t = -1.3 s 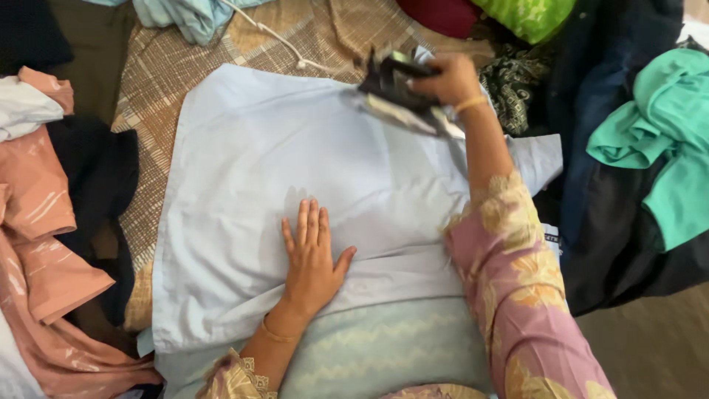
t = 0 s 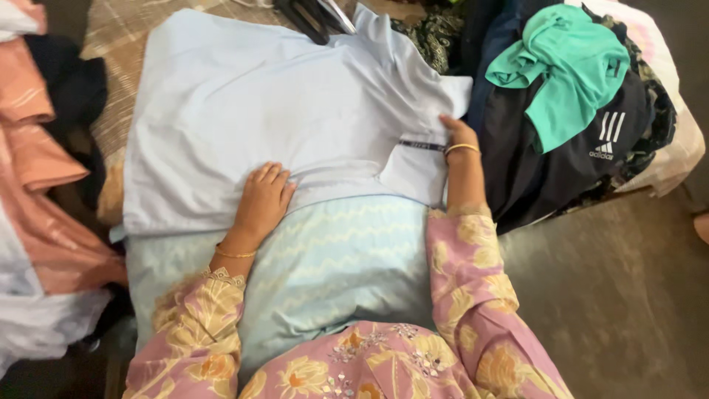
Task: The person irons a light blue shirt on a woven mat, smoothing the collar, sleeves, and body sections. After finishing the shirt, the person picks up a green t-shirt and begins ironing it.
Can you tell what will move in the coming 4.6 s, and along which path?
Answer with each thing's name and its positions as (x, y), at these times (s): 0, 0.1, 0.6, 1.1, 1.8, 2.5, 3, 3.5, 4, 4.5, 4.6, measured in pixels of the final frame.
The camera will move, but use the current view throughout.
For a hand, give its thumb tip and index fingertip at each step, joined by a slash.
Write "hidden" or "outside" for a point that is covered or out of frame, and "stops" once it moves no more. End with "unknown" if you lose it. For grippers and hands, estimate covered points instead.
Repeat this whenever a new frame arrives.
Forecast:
light blue shirt: (288, 122) (298, 122) (217, 153) outside outside (85, 174) stops
green t-shirt: (563, 69) (563, 69) (563, 69) (563, 69) (563, 69) (563, 69) (561, 103) (450, 51) (283, 107) (292, 91) (294, 80)
left hand: (294, 185)/(287, 171) (293, 187)/(284, 172) (319, 162)/(276, 133) outside (116, 74)/(85, 35) (341, 149)/(339, 116) (355, 158)/(343, 126) (361, 150)/(347, 126) (209, 104)/(216, 102) (160, 102)/(169, 93) (125, 102)/(139, 86)
right hand: (439, 117)/(455, 111) (447, 102)/(462, 92) (270, 240)/(259, 209) (124, 308)/(90, 278) (223, 170)/(207, 137) (344, 138)/(351, 108) (495, 96)/(523, 84) (304, 160)/(291, 122) (345, 165)/(344, 119) (422, 96)/(413, 87) (453, 92)/(441, 83)

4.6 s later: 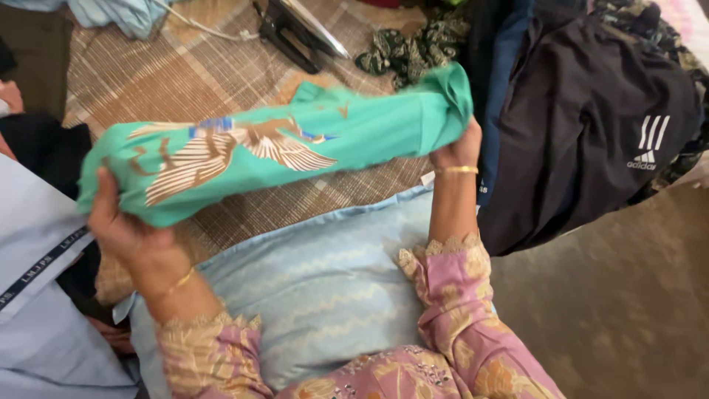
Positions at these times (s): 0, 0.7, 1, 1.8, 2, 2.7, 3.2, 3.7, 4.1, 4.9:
green t-shirt: (277, 144) (226, 164) (210, 202) (232, 224) (244, 229) (235, 222) (226, 224) (226, 228) (221, 232) (228, 223)
left hand: (102, 178)/(115, 156) (75, 122)/(88, 111) (326, 228)/(309, 197) (281, 337)/(307, 313) (298, 144)/(299, 122) (228, 105)/(226, 101) (309, 161)/(285, 131) (315, 167)/(295, 134) (322, 210)/(323, 206) (287, 150)/(277, 134)
right hand: (455, 104)/(441, 94) (435, 90)/(405, 82) (386, 127)/(381, 124) (332, 121)/(337, 108) (339, 135)/(344, 119) (372, 140)/(373, 129) (353, 169)/(367, 172) (366, 152)/(375, 155) (320, 165)/(332, 131) (316, 81)/(309, 56)

